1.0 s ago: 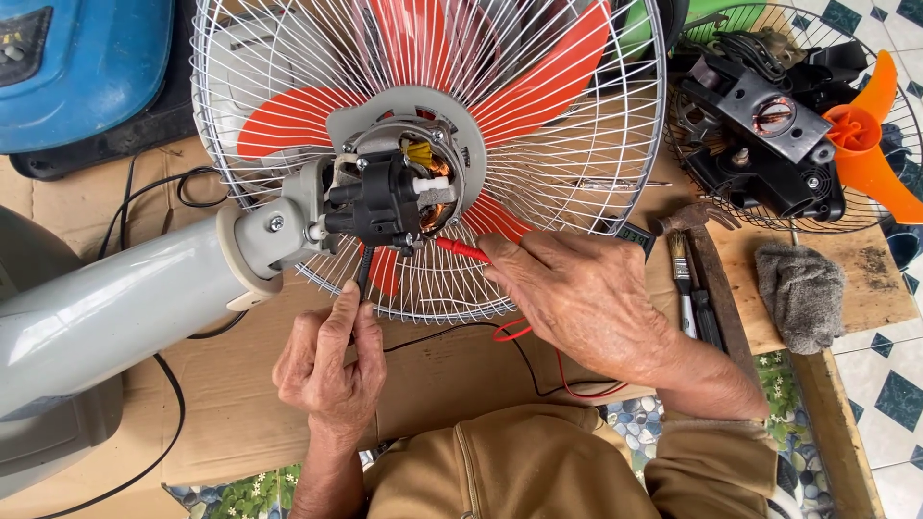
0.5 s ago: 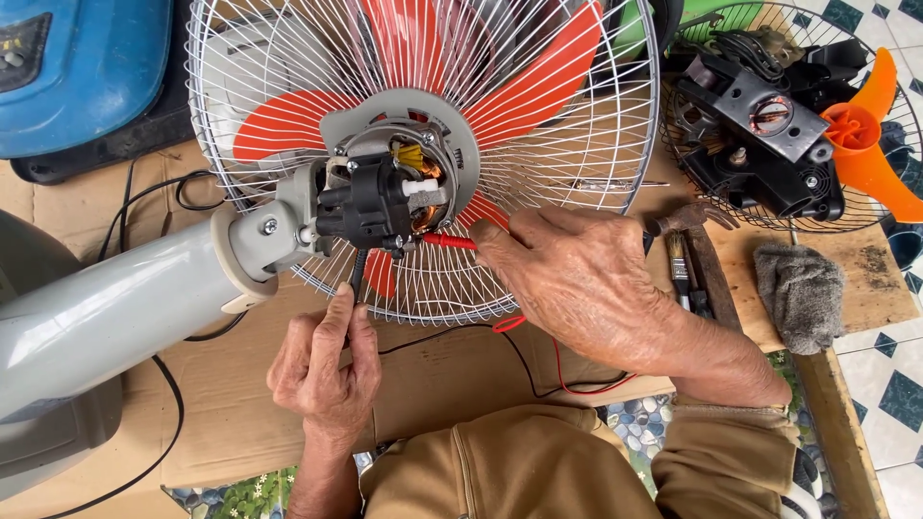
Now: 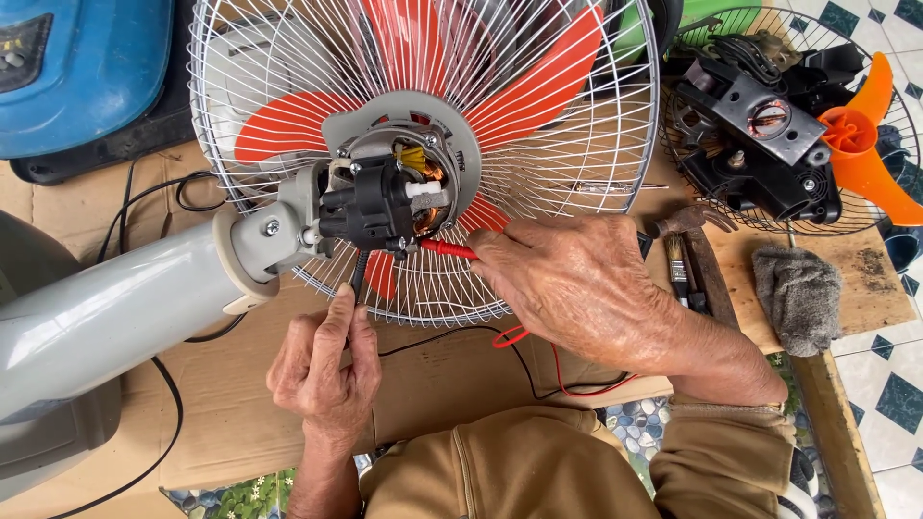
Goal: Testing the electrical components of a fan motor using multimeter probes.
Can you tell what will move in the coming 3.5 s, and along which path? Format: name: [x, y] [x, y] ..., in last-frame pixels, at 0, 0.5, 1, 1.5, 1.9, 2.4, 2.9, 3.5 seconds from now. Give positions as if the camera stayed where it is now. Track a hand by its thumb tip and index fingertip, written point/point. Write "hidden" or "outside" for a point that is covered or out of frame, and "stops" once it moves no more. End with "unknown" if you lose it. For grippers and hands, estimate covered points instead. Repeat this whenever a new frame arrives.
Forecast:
red multimeter probe: [456, 249] [526, 259] [523, 346] [599, 341] [795, 335] [604, 228] [568, 185] [587, 127]
black multimeter probe: [356, 277] [354, 289] [444, 374] [584, 339] [774, 325] hidden hidden hidden
left hand: [359, 305]/[346, 291] [347, 330]/[332, 317] [449, 403]/[435, 376] [560, 387]/[559, 352] [571, 378]/[590, 353] [570, 377]/[588, 338] [565, 363]/[582, 341] [574, 335]/[570, 304]
right hand: [479, 250]/[507, 264] [557, 273]/[550, 246] [507, 373]/[504, 345] [564, 363]/[556, 345] [745, 312]/[719, 312] [590, 241]/[599, 254] [571, 204]/[569, 183] [591, 173]/[602, 143]

